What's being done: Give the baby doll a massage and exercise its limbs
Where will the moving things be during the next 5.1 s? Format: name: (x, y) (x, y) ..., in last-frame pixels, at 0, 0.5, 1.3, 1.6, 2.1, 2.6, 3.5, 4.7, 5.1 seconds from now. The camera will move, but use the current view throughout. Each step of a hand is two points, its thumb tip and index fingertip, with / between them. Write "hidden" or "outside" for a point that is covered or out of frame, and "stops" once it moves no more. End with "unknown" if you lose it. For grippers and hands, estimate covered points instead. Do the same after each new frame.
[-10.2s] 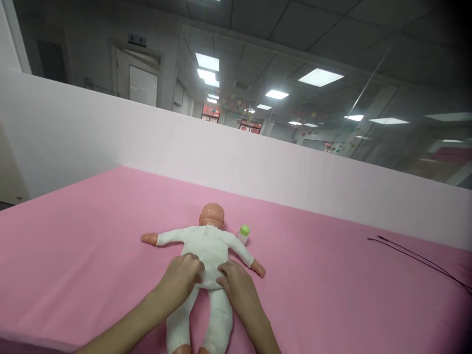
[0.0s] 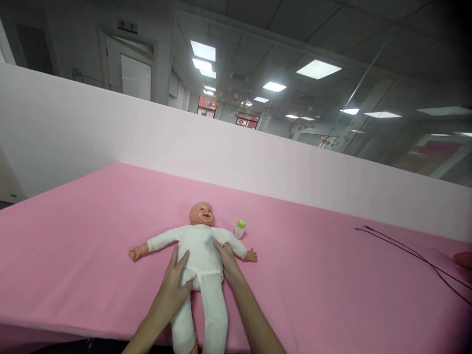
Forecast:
left hand: (188, 278)/(189, 249) (187, 274)/(188, 250) (190, 244)/(190, 251) (191, 233)/(193, 228) (176, 238)/(175, 227) (177, 234)/(180, 226) (229, 218)/(238, 223) (197, 205)/(198, 204) (200, 205)/(199, 207)
right hand: (212, 242)/(207, 235) (216, 256)/(212, 252) (219, 244)/(216, 243) (218, 244)/(216, 233) (225, 247)/(230, 239) (231, 251)/(228, 239) (225, 235)/(228, 221) (218, 205)/(214, 204) (215, 207)/(213, 208)

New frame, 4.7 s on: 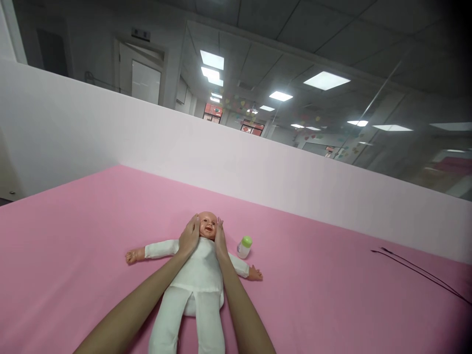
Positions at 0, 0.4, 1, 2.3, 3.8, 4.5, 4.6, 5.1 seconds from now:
right hand: (221, 219)/(216, 216) (217, 221)/(215, 220) (218, 221)/(214, 220) (217, 228)/(217, 221) (219, 238)/(217, 227) (254, 249)/(251, 235) (250, 249)/(249, 235) (223, 244)/(223, 228)

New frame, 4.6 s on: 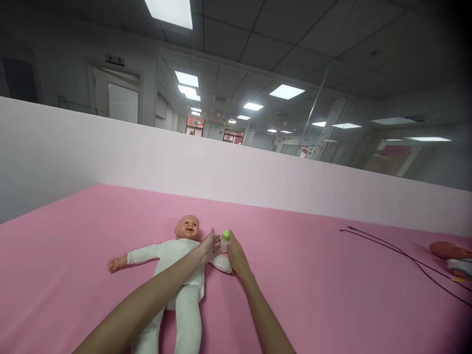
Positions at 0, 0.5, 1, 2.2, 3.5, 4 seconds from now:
right hand: (227, 241)/(227, 230) (199, 237)/(200, 224) (194, 234)/(196, 227) (196, 236)/(198, 229) (208, 251)/(208, 258) (204, 255)/(203, 252)

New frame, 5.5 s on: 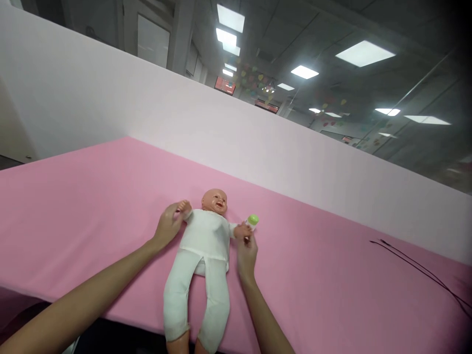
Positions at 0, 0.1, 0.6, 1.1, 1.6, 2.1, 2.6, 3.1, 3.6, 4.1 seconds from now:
left hand: (186, 210)/(187, 208) (179, 204)/(178, 202) (192, 224)/(201, 223) (181, 205)/(180, 202) (189, 220)/(197, 213) (188, 217)/(193, 209) (182, 207)/(182, 206) (187, 221)/(199, 218) (181, 206)/(180, 205) (188, 221)/(198, 218)
right hand: (239, 233)/(240, 224) (253, 231)/(255, 225) (229, 243)/(221, 234) (249, 232)/(250, 230) (235, 240)/(235, 230) (235, 241)/(235, 230) (243, 230)/(247, 232) (232, 244)/(227, 232) (241, 231)/(244, 232) (233, 243)/(225, 231)

